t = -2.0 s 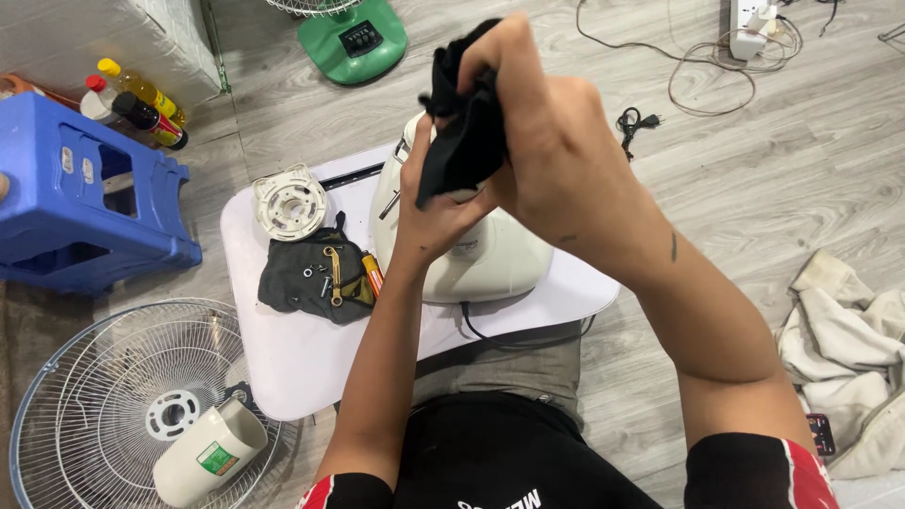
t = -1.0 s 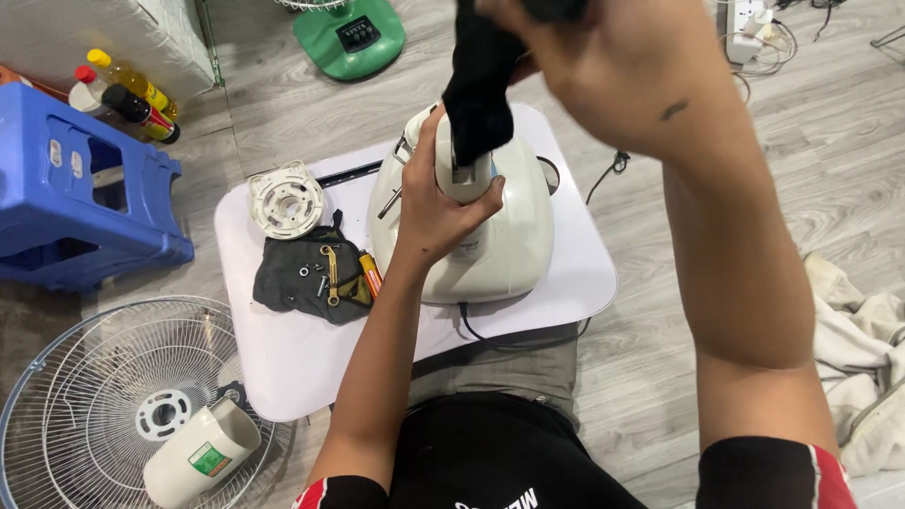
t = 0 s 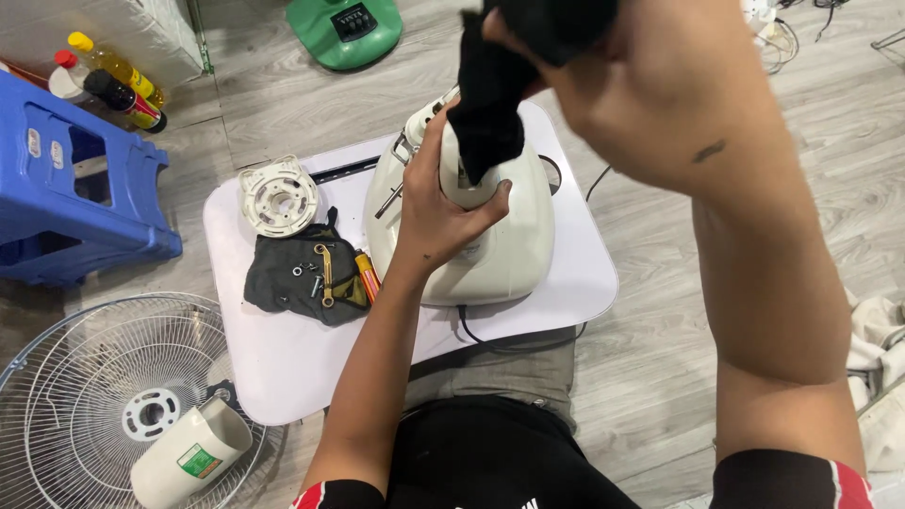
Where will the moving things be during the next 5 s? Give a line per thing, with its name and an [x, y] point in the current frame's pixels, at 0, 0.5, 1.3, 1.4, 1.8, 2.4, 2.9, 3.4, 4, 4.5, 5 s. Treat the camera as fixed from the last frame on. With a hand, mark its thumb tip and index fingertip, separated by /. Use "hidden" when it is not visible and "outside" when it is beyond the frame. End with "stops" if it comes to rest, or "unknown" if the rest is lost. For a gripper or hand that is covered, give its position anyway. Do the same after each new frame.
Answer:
black cloth: [498, 71] [441, 95] [456, 72] [455, 66] [476, 61] [457, 68] [482, 57] [446, 66] [520, 49] [494, 54] [500, 56]
left hand: [507, 189]/[468, 101] [510, 192]/[479, 153] [510, 190]/[478, 131] [506, 190]/[474, 122] [507, 191]/[467, 115] [509, 189]/[467, 112] [508, 189]/[469, 110] [511, 188]/[476, 115] [509, 193]/[474, 113] [506, 194]/[471, 112] [506, 190]/[464, 104]
right hand: [521, 36]/[524, 10] [483, 106]/outside [488, 88]/outside [494, 80]/outside [510, 75]/outside [491, 90]/outside [526, 64]/[511, 7] [477, 80]/[467, 5] [554, 59]/outside [515, 73]/outside [531, 69]/[535, 6]

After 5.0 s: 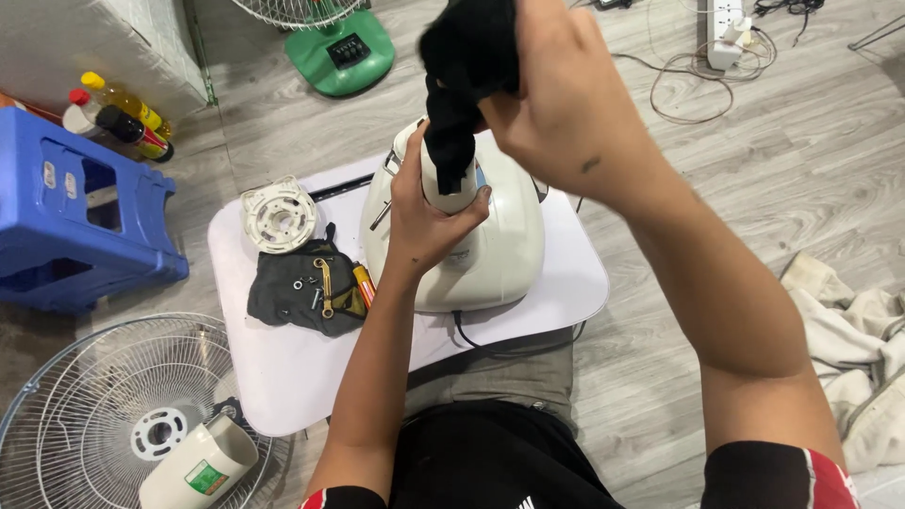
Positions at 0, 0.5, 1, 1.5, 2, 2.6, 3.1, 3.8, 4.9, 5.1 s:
black cloth: [462, 73] [453, 84] [454, 86] [455, 85] [457, 94] [456, 91] [453, 90] [397, 83] [448, 80] [449, 82]
left hand: [487, 196]/[442, 118] [487, 196]/[443, 121] [487, 197]/[443, 121] [490, 196]/[448, 123] [487, 195]/[445, 118] [492, 197]/[448, 117] [490, 197]/[446, 116] [490, 202]/[454, 157] [496, 200]/[449, 119] [495, 203]/[454, 118]
right hand: [492, 83]/[489, 29] [450, 73]/[471, 29] [451, 54]/[460, 50] [454, 47]/[468, 52] [452, 67]/[472, 51] [455, 63]/[474, 47] [451, 51]/[455, 52] [441, 90]/[398, 23] [445, 49]/[470, 41] [444, 44]/[445, 42]

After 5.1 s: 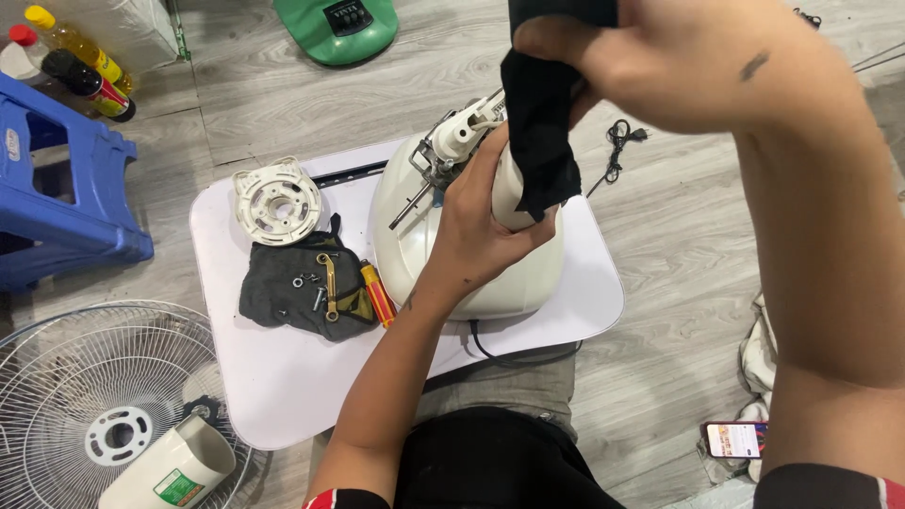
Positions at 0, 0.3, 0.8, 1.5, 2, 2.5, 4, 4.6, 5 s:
black cloth: [542, 88] [520, 75] [536, 88] [565, 81] [516, 104] [551, 91] [521, 79] [744, 112] [741, 114]
left hand: [550, 219]/[524, 124] [551, 216]/[519, 125] [553, 220]/[520, 126] [552, 216]/[525, 123] [549, 212]/[523, 148] [552, 219]/[525, 122] [551, 211]/[519, 126] [548, 222]/[517, 121] [562, 239]/[539, 117]
right hand: [548, 44]/[543, 41] [530, 44]/[557, 51] [539, 35]/[529, 39] [599, 44]/[598, 37] [550, 108]/[539, 10] [555, 40]/[562, 37] [565, 69]/[564, 17] [776, 87]/[859, 29] [791, 87]/[794, 52]

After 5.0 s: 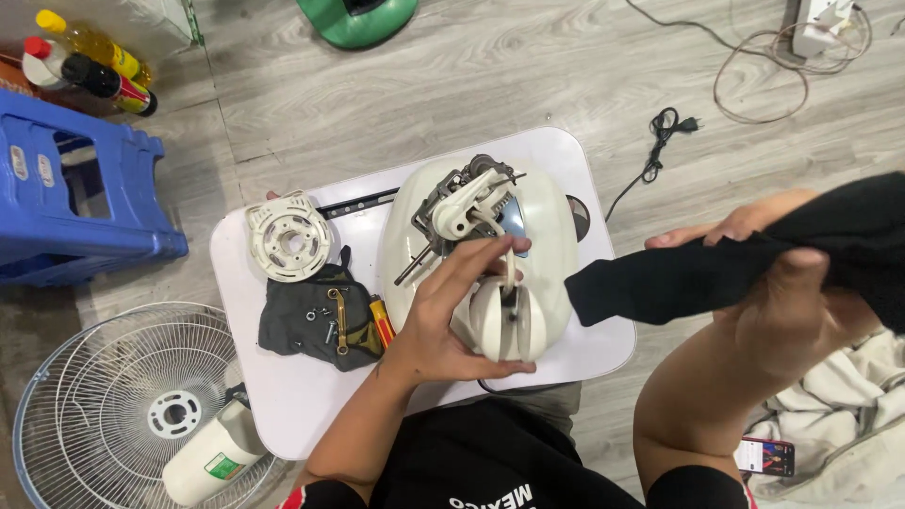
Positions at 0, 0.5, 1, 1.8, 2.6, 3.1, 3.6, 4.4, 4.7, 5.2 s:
black cloth: [742, 266] [544, 336] [483, 398] [481, 388] [483, 352] [489, 374] [479, 357] [499, 408] [498, 397] [510, 383]
left hand: [533, 366]/[511, 239] [510, 323]/[492, 281] [504, 349]/[486, 285] [464, 308]/[453, 285] [484, 322]/[484, 282] [512, 323]/[490, 282] [515, 308]/[486, 272] [520, 312]/[488, 269] [513, 309]/[485, 266] [525, 315]/[486, 265]
right hand: [805, 252]/[819, 204] [531, 321]/[544, 264] [503, 439]/[516, 355] [456, 399]/[480, 390] [415, 371]/[385, 340] [414, 398]/[416, 364] [411, 369]/[403, 346] [429, 423]/[403, 403] [424, 423]/[397, 393] [427, 404]/[420, 377]

